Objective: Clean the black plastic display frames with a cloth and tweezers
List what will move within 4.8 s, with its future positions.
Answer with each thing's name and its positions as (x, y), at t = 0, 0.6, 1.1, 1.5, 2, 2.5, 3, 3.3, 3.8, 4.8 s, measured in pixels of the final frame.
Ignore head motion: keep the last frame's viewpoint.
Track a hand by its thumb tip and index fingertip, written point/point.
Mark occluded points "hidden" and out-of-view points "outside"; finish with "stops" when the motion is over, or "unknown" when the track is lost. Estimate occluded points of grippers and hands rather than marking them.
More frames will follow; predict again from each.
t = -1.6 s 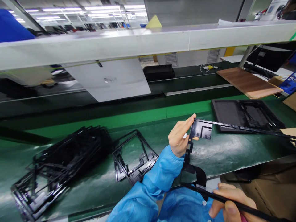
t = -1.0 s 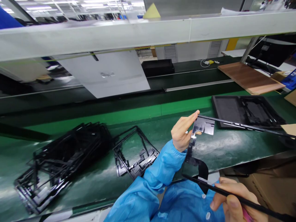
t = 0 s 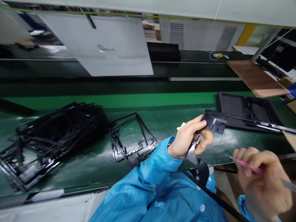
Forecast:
black plastic display frame: (216, 123) (224, 135) (225, 136) (225, 136) (225, 136) (224, 136) (225, 136) (224, 135) (223, 135) (217, 125)
pink and silver tweezers: (260, 171) (227, 175) (229, 175) (226, 174) (226, 172) (228, 175) (223, 175) (220, 175) (215, 179) (229, 176)
left hand: (210, 120)/(213, 123) (224, 134)/(227, 132) (225, 135)/(218, 136) (226, 135)/(216, 137) (224, 135)/(213, 136) (224, 135)/(214, 136) (224, 134)/(213, 135) (224, 134)/(212, 135) (224, 135)/(212, 135) (215, 121)/(206, 128)
right hand: (270, 168)/(248, 171) (214, 171)/(206, 174) (214, 170)/(206, 174) (212, 170)/(205, 175) (210, 169)/(203, 169) (206, 171)/(202, 168) (203, 170)/(199, 169) (200, 170)/(196, 170) (198, 177)/(194, 174) (233, 177)/(224, 168)

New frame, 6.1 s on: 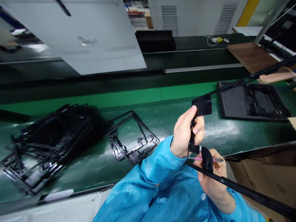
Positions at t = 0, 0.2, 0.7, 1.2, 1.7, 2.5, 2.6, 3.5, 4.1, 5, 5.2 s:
black plastic display frame: (203, 105) (205, 106) (203, 106) (204, 106) (203, 107) (202, 108) (203, 109) (205, 109) (205, 110) (207, 112) (209, 113)
pink and silver tweezers: (205, 159) (207, 156) (204, 155) (202, 157) (197, 159) (207, 163) (208, 166) (222, 178) (223, 177) (227, 179) (228, 180)
left hand: (195, 103)/(194, 127) (195, 105)/(193, 130) (196, 102)/(195, 123) (198, 102)/(196, 120) (197, 103)/(195, 121) (197, 104)/(196, 118) (198, 104)/(196, 118) (201, 105)/(199, 120) (201, 106)/(198, 121) (201, 107)/(199, 121) (204, 107)/(203, 120)
right hand: (206, 162)/(200, 160) (206, 160)/(201, 156) (208, 159)/(198, 156) (208, 155)/(198, 161) (202, 153)/(197, 162) (187, 170)/(191, 162) (188, 165)/(190, 163) (190, 164)/(191, 167) (189, 171)/(189, 164) (190, 171)/(195, 171) (189, 171)/(193, 172)

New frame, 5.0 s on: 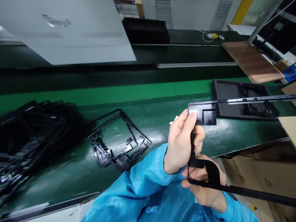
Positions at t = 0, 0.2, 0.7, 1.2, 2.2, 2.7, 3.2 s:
black plastic display frame: (204, 114) (206, 115) (210, 117) (213, 117) (214, 125) (222, 133) (231, 140)
pink and silver tweezers: (227, 191) (228, 192) hidden hidden hidden (260, 185) (282, 200)
left hand: (198, 108)/(196, 123) (201, 108)/(200, 122) (209, 111)/(201, 125) (210, 110)/(206, 122) (199, 112)/(197, 148) (208, 117)/(215, 138) (219, 122)/(214, 139)
right hand: (185, 184)/(191, 182) (183, 182)/(188, 182) (180, 178)/(186, 181) (181, 178)/(187, 180) (186, 193)/(187, 189) (288, 199)/(245, 176) (263, 194)/(245, 163)

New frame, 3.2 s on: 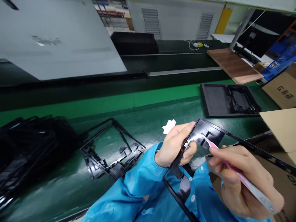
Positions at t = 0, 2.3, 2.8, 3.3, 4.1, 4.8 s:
pink and silver tweezers: (237, 173) (237, 161) (236, 163) (235, 165) (235, 169) (236, 171)
left hand: (196, 120)/(197, 136) (204, 123)/(196, 146) (201, 124)/(200, 141) (199, 124)/(196, 144) (198, 124)/(200, 143) (197, 125)/(197, 145)
right hand: (226, 172)/(213, 150) (212, 151)/(209, 147) (214, 153)/(207, 149) (211, 153)/(210, 152) (223, 159)/(213, 154) (216, 155)/(209, 155)

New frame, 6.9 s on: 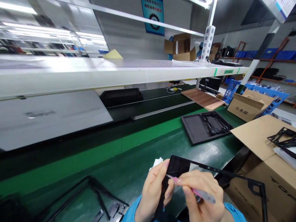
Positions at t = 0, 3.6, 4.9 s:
pink and silver tweezers: (192, 189) (187, 197) (187, 203)
left hand: (168, 161)/(173, 177) (163, 167)/(180, 178) (162, 166)/(173, 181)
right hand: (188, 184)/(178, 184) (185, 188)/(177, 193) (182, 192)/(171, 193)

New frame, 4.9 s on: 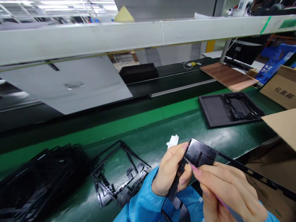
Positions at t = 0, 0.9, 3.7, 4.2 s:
pink and silver tweezers: (214, 192) (215, 199) (221, 191) (222, 189)
right hand: (206, 178)/(194, 177) (206, 181)/(193, 186) (205, 171)/(195, 176) (206, 173)/(193, 176)

